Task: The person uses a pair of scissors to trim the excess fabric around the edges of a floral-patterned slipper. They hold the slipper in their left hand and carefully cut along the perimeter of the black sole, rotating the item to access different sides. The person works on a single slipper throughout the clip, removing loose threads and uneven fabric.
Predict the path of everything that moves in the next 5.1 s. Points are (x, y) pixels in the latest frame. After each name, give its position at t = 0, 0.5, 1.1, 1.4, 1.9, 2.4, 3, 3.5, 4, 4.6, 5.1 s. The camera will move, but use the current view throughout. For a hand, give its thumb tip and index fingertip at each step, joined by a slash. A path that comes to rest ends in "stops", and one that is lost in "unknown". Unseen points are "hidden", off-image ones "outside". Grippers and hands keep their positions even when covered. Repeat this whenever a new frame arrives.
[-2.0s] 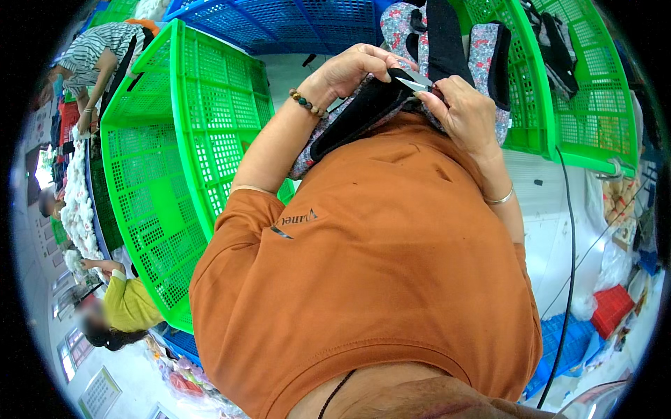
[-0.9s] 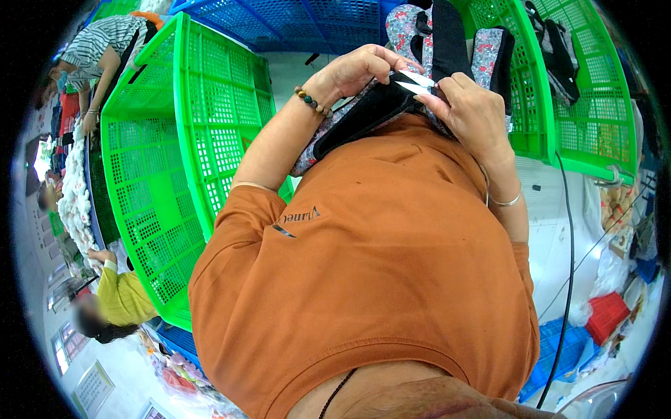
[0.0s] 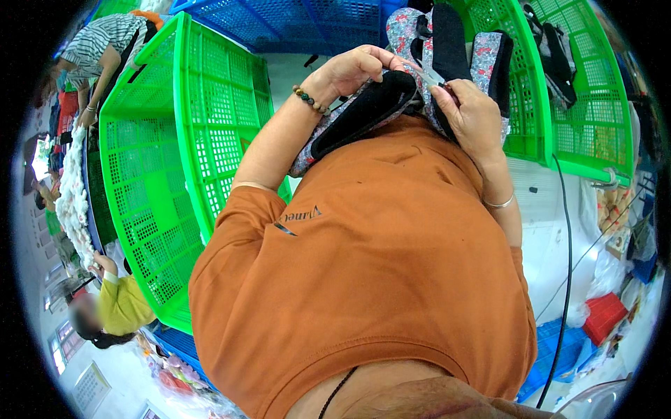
small thread snip scissors: (435, 83) (427, 72) (395, 71) (423, 53) (444, 53) (434, 56) (409, 76) (400, 76) (442, 57) (479, 55) (552, 81)
floral slipper with black sole: (356, 115) (353, 111) (343, 61) (372, 59) (364, 79) (349, 98) (339, 85) (342, 86) (328, 51) hidden hidden
floral slipper with black sole: (491, 71) (491, 71) (491, 71) (491, 71) (491, 71) (491, 71) (491, 71) (491, 71) (491, 71) (491, 71) (512, 100)
left hand: (375, 80)/(397, 77) (369, 72)/(390, 68) outside (340, 38)/(341, 20) (357, 95)/(363, 60) (347, 85)/(363, 57) (318, 71)/(357, 42) (325, 71)/(363, 45) (315, 20)/(334, 6) (407, 37)/(406, 37) (485, 70)/(480, 50)
right hand: (433, 89)/(448, 95) (411, 64)/(416, 68) (373, 104)/(371, 84) (399, 77)/(403, 82) (425, 59)/(417, 69) (425, 68)/(438, 67) (401, 79)/(421, 73) (395, 87)/(412, 73) (437, 66)/(441, 69) (471, 64)/(475, 71) (548, 85)/(536, 90)

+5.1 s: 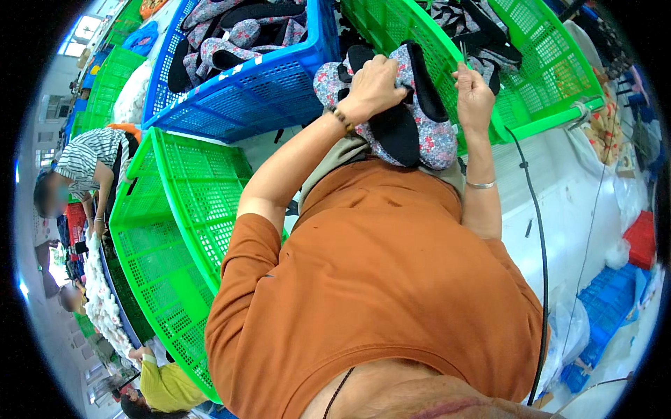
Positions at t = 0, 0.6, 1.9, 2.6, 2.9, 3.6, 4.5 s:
small thread snip scissors: (464, 59) (472, 83) (333, 141) (359, 137) (356, 152) (355, 153) (359, 130)
floral slipper with black sole: (425, 105) (410, 75) (302, 167) (309, 198) (307, 196) (312, 193) (327, 186)
left hand: (404, 86)/(393, 70) (381, 17)/(402, 19) (300, 139)/(312, 142) (314, 166)/(316, 161) (302, 142)/(309, 157) (325, 130)/(339, 139) (326, 116)/(345, 113)
right hand: (460, 66)/(457, 77) (451, 79)/(464, 85) (327, 184)/(332, 147) (356, 151)/(365, 138) (358, 167)/(372, 148) (355, 166)/(369, 142) (361, 140)/(369, 138)

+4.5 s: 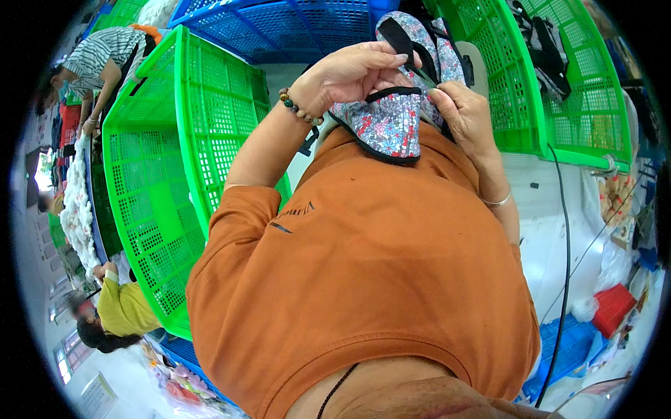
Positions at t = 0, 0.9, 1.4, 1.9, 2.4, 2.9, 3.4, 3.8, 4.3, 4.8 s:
small thread snip scissors: (429, 83) (417, 108) (468, 58) (426, 43) (430, 48) (429, 47) (424, 81) stops
floral slipper with black sole: (382, 124) (377, 127) (385, 61) (341, 98) (330, 124) (329, 124) (330, 131) (328, 134) stops
left hand: (404, 55)/(421, 61) (370, 107)/(393, 90) (359, 42)/(392, 24) (351, 41)/(374, 28) (353, 58)/(387, 56) (381, 58)/(379, 60) (378, 58)/(374, 59) (379, 64)/(378, 61) (374, 65)/(377, 66) (371, 67)/(379, 68)
right hand: (430, 93)/(434, 95) (400, 141)/(409, 124) (437, 68)/(460, 58) (419, 59)/(419, 39) (411, 63)/(398, 57) (410, 62)/(406, 67) (415, 93)/(448, 99) (415, 92)/(444, 101) (413, 91)/(443, 104) (412, 90)/(440, 100)

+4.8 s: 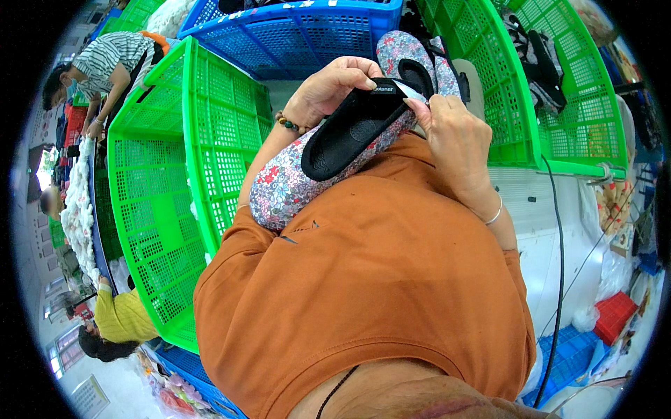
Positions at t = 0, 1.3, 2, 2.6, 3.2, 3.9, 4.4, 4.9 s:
small thread snip scissors: (417, 97) (409, 100) (445, 82) (443, 80) (416, 97) (426, 104) (413, 58) (420, 64)
floral slipper with black sole: (330, 150) (330, 151) (336, 146) (337, 141) (335, 141) (330, 130) (333, 79) (344, 57)
left hand: (372, 85)/(379, 86) (363, 88)/(381, 87) (367, 92)/(384, 89) (343, 90)/(373, 86) (344, 92)/(379, 85) (355, 97)/(362, 83) (328, 65)/(360, 62) (330, 53)/(344, 44)
right hand: (410, 106)/(436, 115) (403, 114)/(434, 113) (435, 86)/(451, 97) (420, 92)/(427, 84) (405, 110)/(429, 100) (395, 125)/(408, 74) (395, 65)/(397, 77) (410, 70)/(401, 82)

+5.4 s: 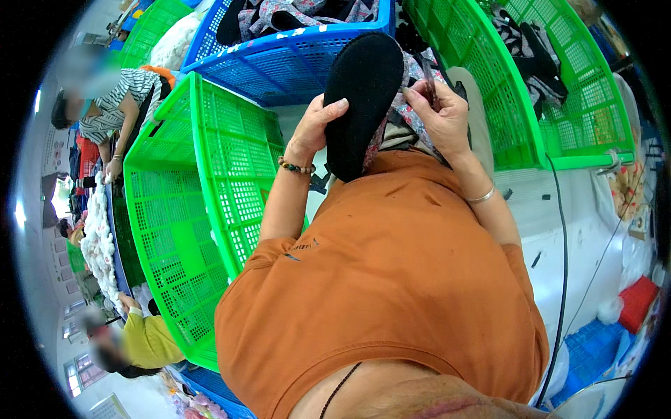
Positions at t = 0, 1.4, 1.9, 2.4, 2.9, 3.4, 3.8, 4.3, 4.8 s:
small thread snip scissors: (430, 82) (417, 91) (417, 97) (411, 98) (410, 95) (429, 94) (439, 91) (421, 112) (416, 108)
floral slipper with black sole: (364, 103) (368, 106) (375, 103) (354, 106) (341, 109) (387, 106) (420, 112) (390, 120) (377, 124)
left hand: (346, 100)/(359, 91) (347, 90)/(366, 87) (374, 122)/(363, 96) (331, 80)/(350, 77) (320, 76)/(328, 70) (384, 147)/(382, 131) (392, 158)/(394, 158) (356, 132)/(364, 134) (340, 126)/(336, 130)
right hand: (405, 93)/(410, 95) (409, 100)/(427, 99) (405, 108)/(425, 105) (405, 106)/(420, 105) (403, 105)/(414, 103) (410, 100)/(426, 99) (428, 95)/(441, 90) (419, 127)/(423, 117) (417, 120)/(423, 108)

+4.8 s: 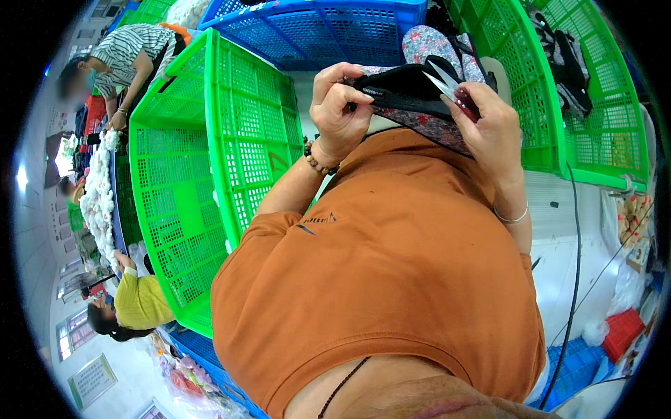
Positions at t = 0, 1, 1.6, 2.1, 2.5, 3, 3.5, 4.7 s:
small thread snip scissors: (452, 90) (535, 92) (499, 99) (523, 107) (484, 98) (520, 105) (470, 89) (460, 87)
floral slipper with black sole: (431, 54) (431, 54) (456, 74) (411, 107) (409, 96) (379, 85) (390, 96) (442, 57)
floral slipper with black sole: (470, 63) (470, 63) (483, 98) (490, 97) (463, 96) (472, 84) (456, 123) (456, 123)
left hand: (367, 96)/(364, 99) (439, 85)/(437, 79) (458, 105)/(448, 93) (444, 129)/(432, 116) (406, 90)/(414, 75) (377, 80)/(387, 60) (419, 99)/(431, 82) (401, 58)/(415, 61)
right hand: (451, 103)/(460, 92) (525, 80)/(528, 87) (493, 101)/(502, 103) (515, 105)/(513, 104) (465, 101)/(486, 98) (500, 111)/(497, 100) (450, 91)/(459, 73) (455, 98)/(472, 102)

